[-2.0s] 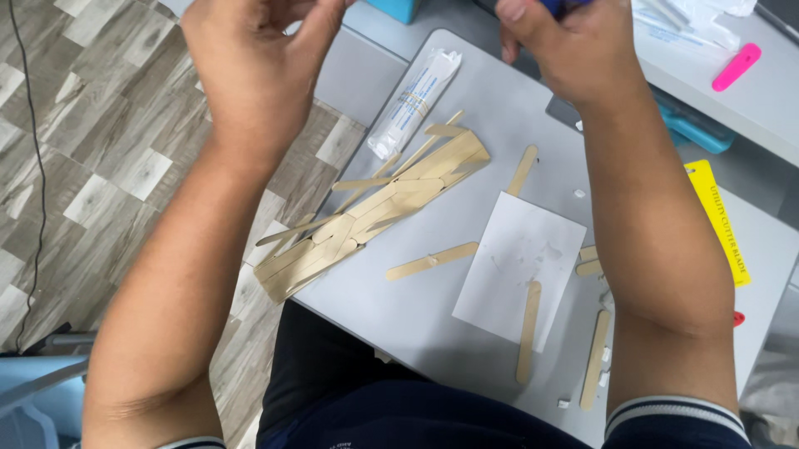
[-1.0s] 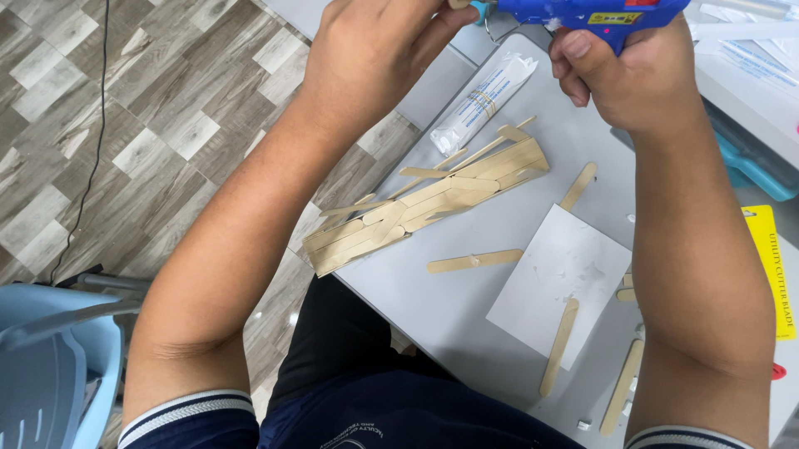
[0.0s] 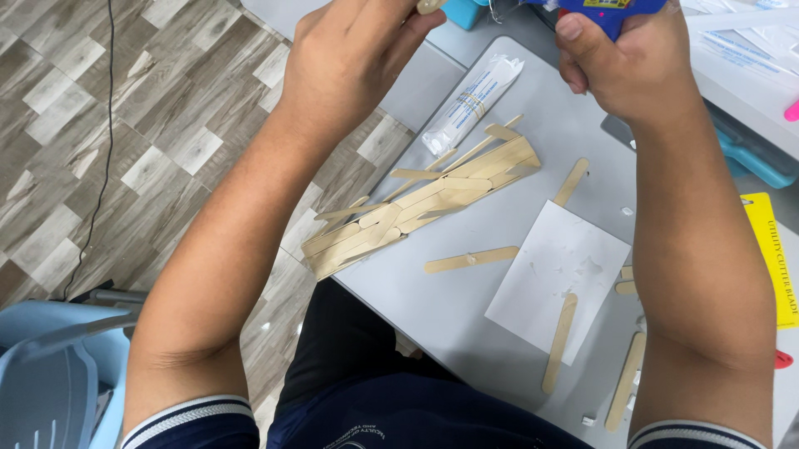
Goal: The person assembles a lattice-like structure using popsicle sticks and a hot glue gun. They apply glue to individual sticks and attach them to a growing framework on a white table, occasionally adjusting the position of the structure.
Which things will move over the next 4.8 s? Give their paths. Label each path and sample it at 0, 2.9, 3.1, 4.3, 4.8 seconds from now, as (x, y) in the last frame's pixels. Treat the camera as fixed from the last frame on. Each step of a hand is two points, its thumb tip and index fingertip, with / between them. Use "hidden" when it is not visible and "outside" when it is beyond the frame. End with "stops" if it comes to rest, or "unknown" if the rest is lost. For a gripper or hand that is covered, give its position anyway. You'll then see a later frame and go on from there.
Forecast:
popsicle stick lattice structure: (424, 203) (424, 203) (424, 203) (401, 222) (414, 237)
short cut popsicle stick piece: (431, 5) (267, 280) (306, 311) (379, 320) (396, 337)
left hand: (429, 23)/outside (269, 299)/(232, 282) (299, 335)/(274, 309) (332, 286)/(329, 267) (343, 323)/(336, 309)
right hand: (560, 22)/(574, 23) (474, 195)/(479, 167) (409, 300)/(412, 269) (387, 316)/(381, 319) (402, 336)/(399, 328)

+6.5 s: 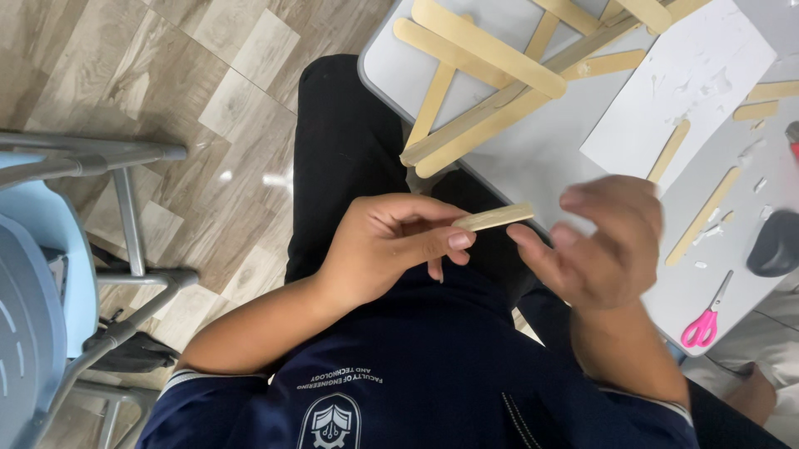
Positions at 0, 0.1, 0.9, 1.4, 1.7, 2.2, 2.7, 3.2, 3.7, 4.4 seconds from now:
popsicle stick lattice structure: (581, 52) (581, 52) (566, 41) (559, 39) (558, 38) (553, 39) (564, 33) (562, 25) (545, 23) (527, 26)
short cut popsicle stick piece: (493, 218) (504, 231) (464, 161) (451, 163) (453, 164) (451, 164) (457, 166) stops
left hand: (460, 238)/(472, 223) (463, 241)/(477, 234) (416, 206)/(393, 182) (407, 188)/(429, 185) (409, 187)/(435, 183) (413, 197)/(419, 182) (426, 187)/(416, 157) (435, 181)/(420, 155) (438, 186)/(417, 155) (422, 183)/(416, 153)
right hand: (507, 233)/(543, 213) (518, 242)/(527, 250) (479, 174)/(474, 147) (463, 172)/(459, 146) (459, 175)/(456, 148) (471, 177)/(467, 146) (481, 174)/(464, 169) (469, 168)/(459, 167) (472, 169)/(461, 171) (471, 162)/(462, 169)

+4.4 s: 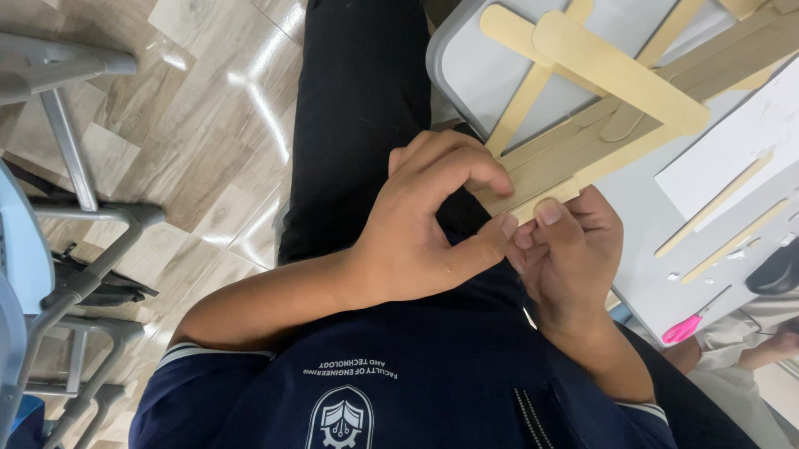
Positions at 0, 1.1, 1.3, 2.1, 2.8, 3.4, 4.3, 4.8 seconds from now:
popsicle stick lattice structure: (712, 69) (711, 65) (721, 68) (718, 83) (713, 83) (714, 87) (730, 106) (725, 155)
short cut popsicle stick piece: (542, 203) (539, 205) (526, 197) (515, 203) (516, 203) (515, 199) (517, 150) (494, 201)
left hand: (497, 227)/(500, 194) (509, 239)/(514, 230) (498, 226)/(504, 221) (492, 222)/(481, 233) (492, 223)/(482, 231) (491, 220)/(481, 224) (442, 152)/(450, 118) (494, 207)/(463, 120)
right hand: (551, 198)/(533, 197) (553, 204)/(538, 188) (555, 200)/(536, 195) (537, 197)/(524, 199) (538, 199)/(524, 200) (538, 192)/(522, 184) (519, 175)/(541, 161) (527, 212)/(537, 209)

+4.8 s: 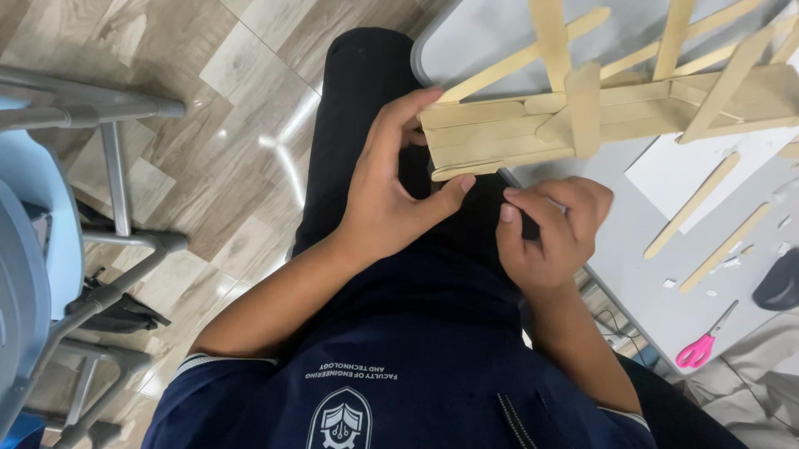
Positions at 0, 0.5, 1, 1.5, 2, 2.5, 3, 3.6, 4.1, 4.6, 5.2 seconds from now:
popsicle stick lattice structure: (649, 110) (644, 127) (644, 124) (655, 84) (676, 90) (716, 89) outside outside outside outside outside
short cut popsicle stick piece: (467, 171) (478, 207) (480, 212) (478, 154) (483, 130) (555, 116) hidden hidden hidden hidden hidden
left hand: (470, 181)/(434, 97) (478, 216)/(447, 122) (475, 222)/(431, 138) (469, 167)/(427, 110) (448, 147)/(466, 110) (499, 131)/(497, 63) (666, 166)/(709, 97) outside outside outside outside
right hand: (506, 197)/(512, 190) (494, 203)/(480, 181) (500, 214)/(478, 197) (511, 184)/(509, 176) (494, 131)/(515, 121) (566, 111)/(602, 106) outside outside outside outside outside

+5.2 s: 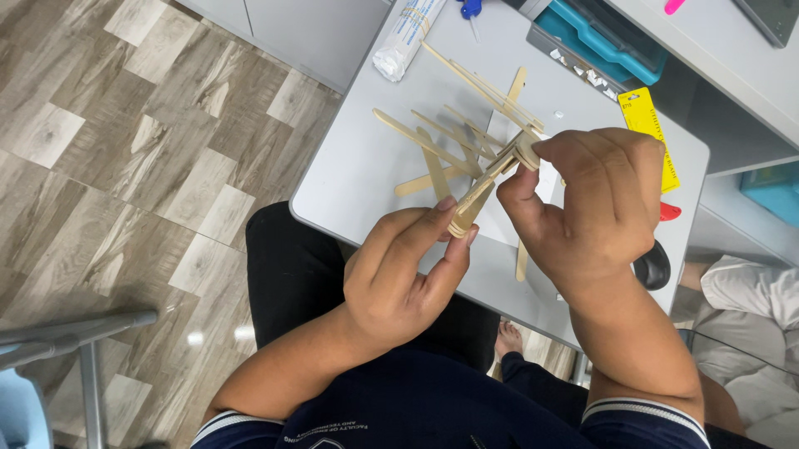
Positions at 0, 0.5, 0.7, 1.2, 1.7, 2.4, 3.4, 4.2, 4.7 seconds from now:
popsicle stick lattice structure: (487, 165) (484, 163) (487, 164) (513, 202) (487, 192) (462, 181) (408, 146) (400, 157) (421, 144)
full-length popsicle stick: (522, 256) (522, 256) (522, 256) (522, 256) (522, 256) (522, 256) (522, 256) (480, 224) (392, 193)
left hand: (469, 231)/(447, 206) (470, 231)/(447, 207) (467, 232)/(446, 205) (460, 284)/(463, 267) (383, 303)/(375, 257) (389, 277)/(324, 202) (366, 238)/(315, 188) (366, 249)/(319, 189) (355, 237)/(341, 205)
right hand: (526, 145)/(543, 141) (524, 148)/(544, 143) (534, 172)/(561, 165) (571, 171)/(510, 168) (499, 179)/(472, 168) (453, 184)/(444, 166) (468, 228)/(470, 209) (473, 250)/(473, 235) (391, 214)/(385, 213)

